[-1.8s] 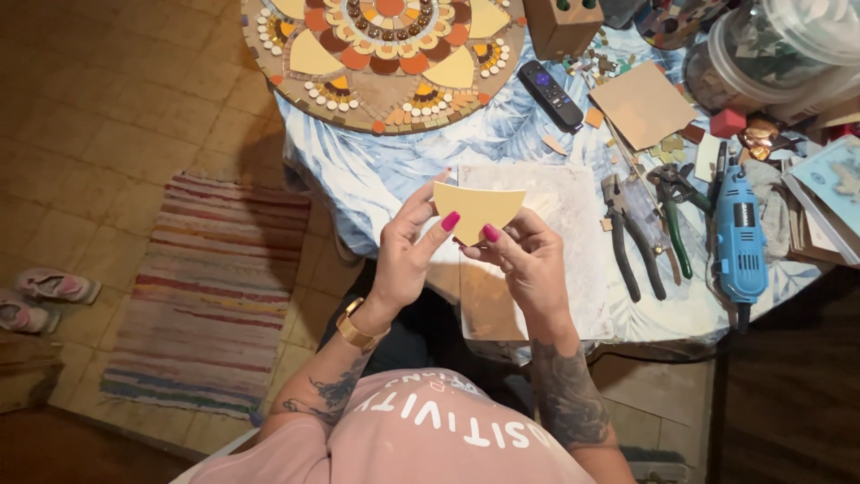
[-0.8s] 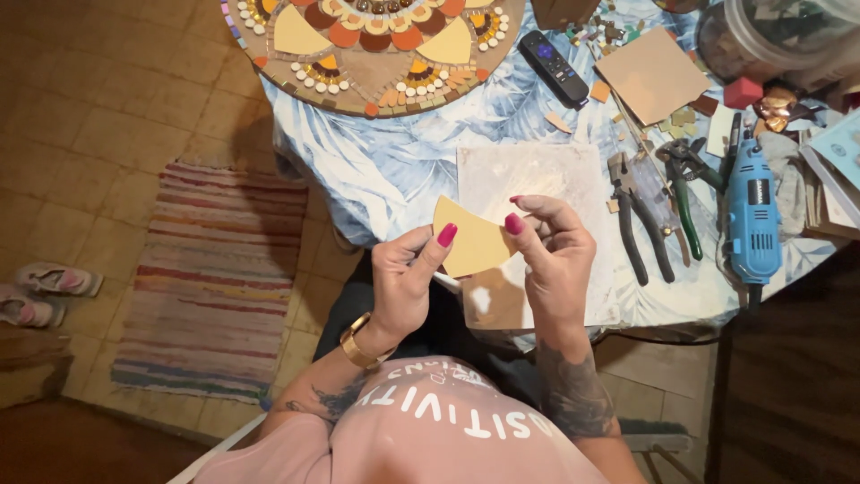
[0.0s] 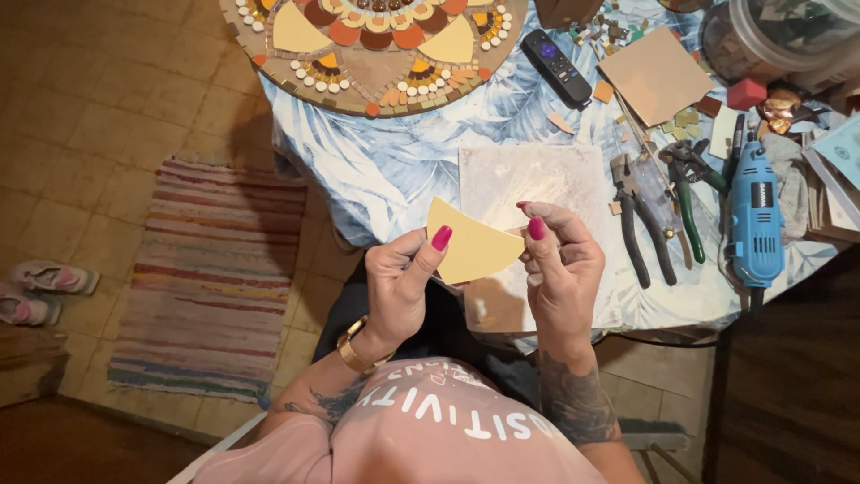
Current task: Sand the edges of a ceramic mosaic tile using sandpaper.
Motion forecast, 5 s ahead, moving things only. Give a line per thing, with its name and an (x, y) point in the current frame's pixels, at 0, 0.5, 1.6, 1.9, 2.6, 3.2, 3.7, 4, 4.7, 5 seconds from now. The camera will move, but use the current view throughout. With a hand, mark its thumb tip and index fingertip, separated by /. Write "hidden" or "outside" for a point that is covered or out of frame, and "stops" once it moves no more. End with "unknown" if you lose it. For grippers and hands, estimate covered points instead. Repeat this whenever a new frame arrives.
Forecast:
yellow petal-shaped ceramic tile: (472, 247) (481, 247) (484, 249) (487, 250) (495, 238) (513, 218) (506, 230) (501, 226) (496, 230) (519, 233)
left hand: (442, 235)/(452, 260) (453, 240)/(452, 277) (462, 250)/(461, 284) (464, 246)/(470, 277) (484, 255)/(512, 251) (491, 238)/(507, 215) (464, 217)/(492, 228) (430, 203)/(484, 221) (459, 228)/(474, 214) (487, 229)/(505, 210)
right hand: (538, 221)/(532, 205) (546, 219)/(537, 211) (555, 215)/(544, 212) (555, 215)/(544, 214) (561, 250)/(534, 235) (533, 233)/(531, 220) (538, 234)/(547, 225) (542, 227)/(542, 224) (559, 229)/(542, 232) (532, 241)/(538, 235)

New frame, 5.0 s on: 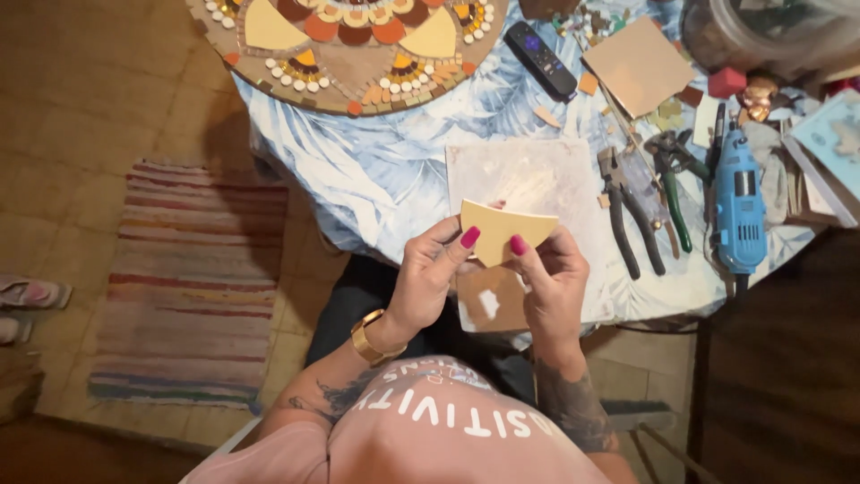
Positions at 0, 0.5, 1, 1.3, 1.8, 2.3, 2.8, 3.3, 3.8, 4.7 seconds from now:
yellow petal-shaped ceramic tile: (503, 231) (625, 309) (588, 310) (576, 296) (561, 318) (560, 320) (559, 320) (558, 319) (558, 323) (595, 359)
left hand: (470, 231)/(486, 209) (531, 332)/(550, 297) (520, 325)/(554, 293) (536, 320)/(553, 293) (539, 312)/(551, 290) (541, 312)/(550, 289) (542, 313)/(549, 288) (539, 313)/(548, 289) (539, 314)/(549, 289) (540, 326)/(554, 296)
right hand: (517, 238)/(522, 231) (610, 301)/(627, 290) (580, 311)/(606, 290) (572, 303)/(595, 282) (556, 331)/(575, 308) (554, 331)/(570, 309) (552, 335)/(568, 312) (553, 335)/(568, 308) (552, 345)/(566, 315) (606, 359)/(624, 336)

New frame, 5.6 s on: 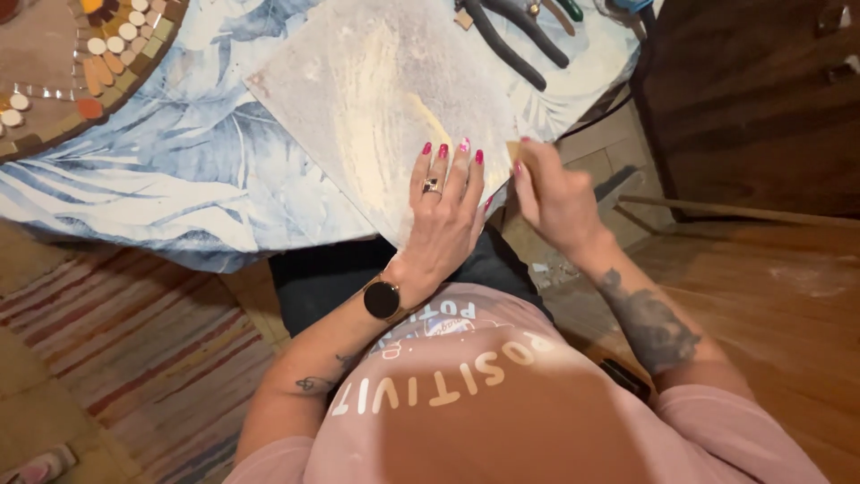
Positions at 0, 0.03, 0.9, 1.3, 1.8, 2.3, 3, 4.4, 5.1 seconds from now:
yellow petal-shaped ceramic tile: (515, 156) (512, 149) (511, 178) (507, 173) (510, 169) (512, 173) (511, 161) (510, 180) (501, 130)
right hand: (512, 166)/(513, 144) (510, 159)/(513, 138) (509, 190)/(513, 167) (503, 185)/(507, 159) (508, 180)/(510, 156) (513, 184)/(514, 163) (504, 171)/(509, 149) (517, 197)/(516, 171) (500, 138)/(507, 112)

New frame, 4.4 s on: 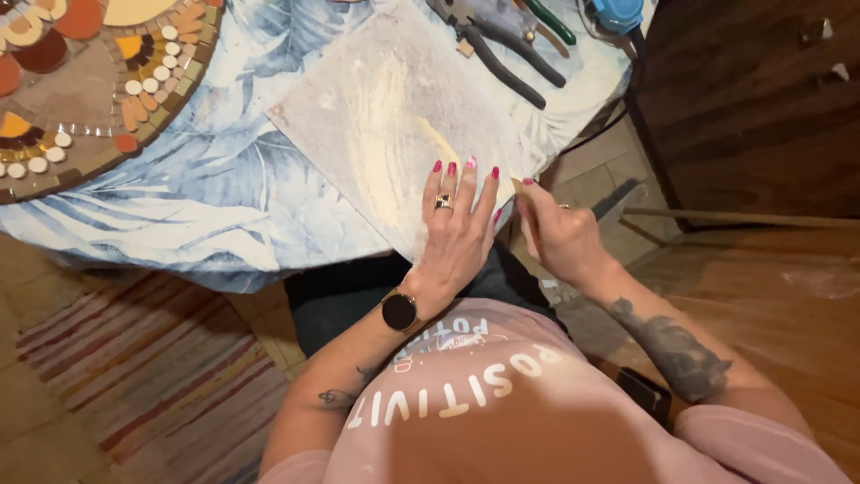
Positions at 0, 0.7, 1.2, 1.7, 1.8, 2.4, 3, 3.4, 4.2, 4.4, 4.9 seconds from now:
yellow petal-shaped ceramic tile: (519, 191) (507, 144) (510, 146) (564, 201) (564, 203) (521, 176) (517, 174) (519, 187) (518, 189) (518, 185) (537, 176)
right hand: (526, 207)/(523, 182) (507, 152)/(512, 128) (511, 157)/(514, 134) (570, 185)/(575, 159) (577, 189)/(585, 164) (529, 186)/(524, 160) (522, 186)/(516, 162) (527, 199)/(518, 173) (523, 200)/(515, 178) (523, 196)/(516, 174) (538, 186)/(535, 167)

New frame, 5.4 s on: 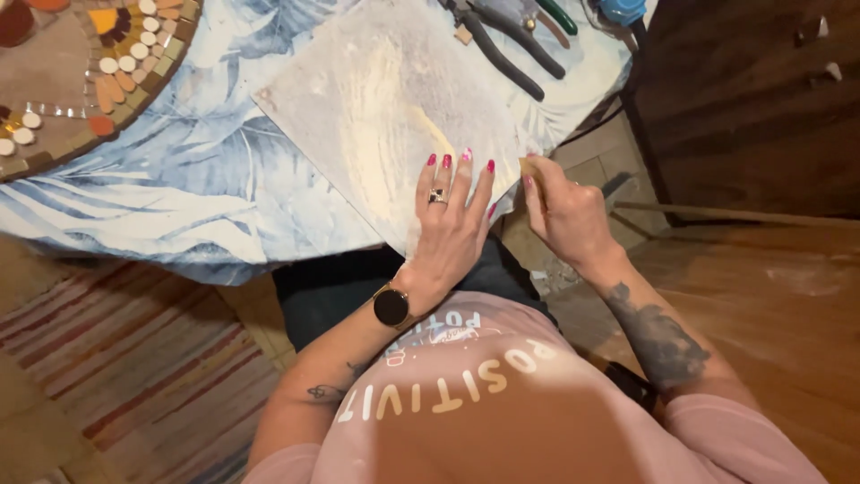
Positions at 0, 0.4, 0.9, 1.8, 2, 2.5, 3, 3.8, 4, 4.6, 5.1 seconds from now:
yellow petal-shaped ceramic tile: (527, 171) (528, 181) (518, 176) (499, 199) (496, 189) (505, 197) (524, 186) (498, 189) (500, 198) (499, 202) (496, 205)
left hand: (489, 198)/(492, 163) (487, 195)/(489, 161) (483, 198)/(485, 161) (477, 204)/(475, 156) (478, 207)/(475, 157) (482, 209)/(475, 153) (495, 219)/(492, 147) (478, 220)/(470, 166) (476, 218)/(467, 169) stops
right hand: (526, 179)/(524, 160) (527, 190)/(524, 168) (531, 187)/(525, 163) (506, 204)/(497, 175) (503, 195)/(493, 171) (520, 209)/(506, 187) (522, 168)/(519, 139) (505, 197)/(508, 179) (500, 206)/(500, 195) (501, 212)/(498, 206) (497, 213)/(495, 209)

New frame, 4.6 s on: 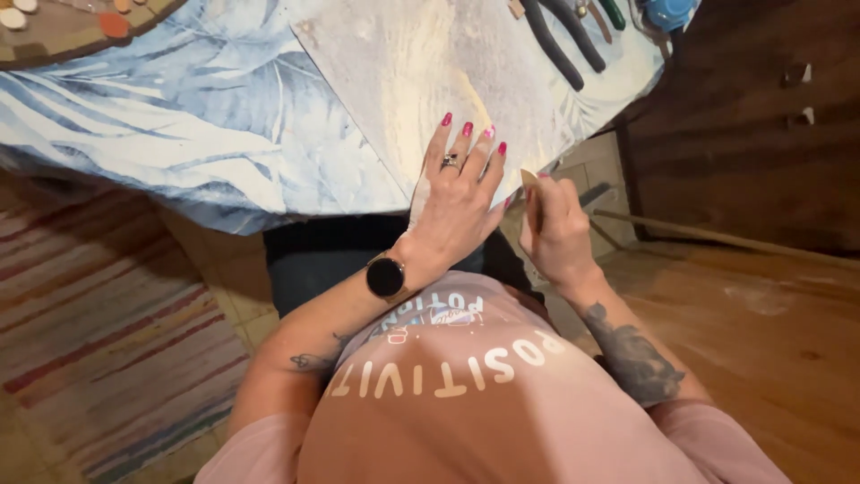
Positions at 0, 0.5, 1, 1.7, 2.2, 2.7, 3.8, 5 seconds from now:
yellow petal-shaped ceramic tile: (529, 183) (526, 185) (527, 182) (528, 175) (527, 175) (504, 134) (445, 80) (370, 131)
left hand: (503, 191)/(505, 145) (504, 196)/(501, 149) (500, 190)/(502, 144) (502, 193)/(503, 145) (504, 195)/(506, 145) (500, 203)/(460, 78) (441, 105)/(407, 7) (174, 146)/(321, 11)
right hand: (529, 193)/(528, 187) (526, 193)/(525, 189) (528, 192)/(527, 185) (527, 183)/(527, 178) (528, 188)/(527, 180) (529, 109)/(515, 93) (455, 71)/(446, 7) (445, 60)/(389, 65)

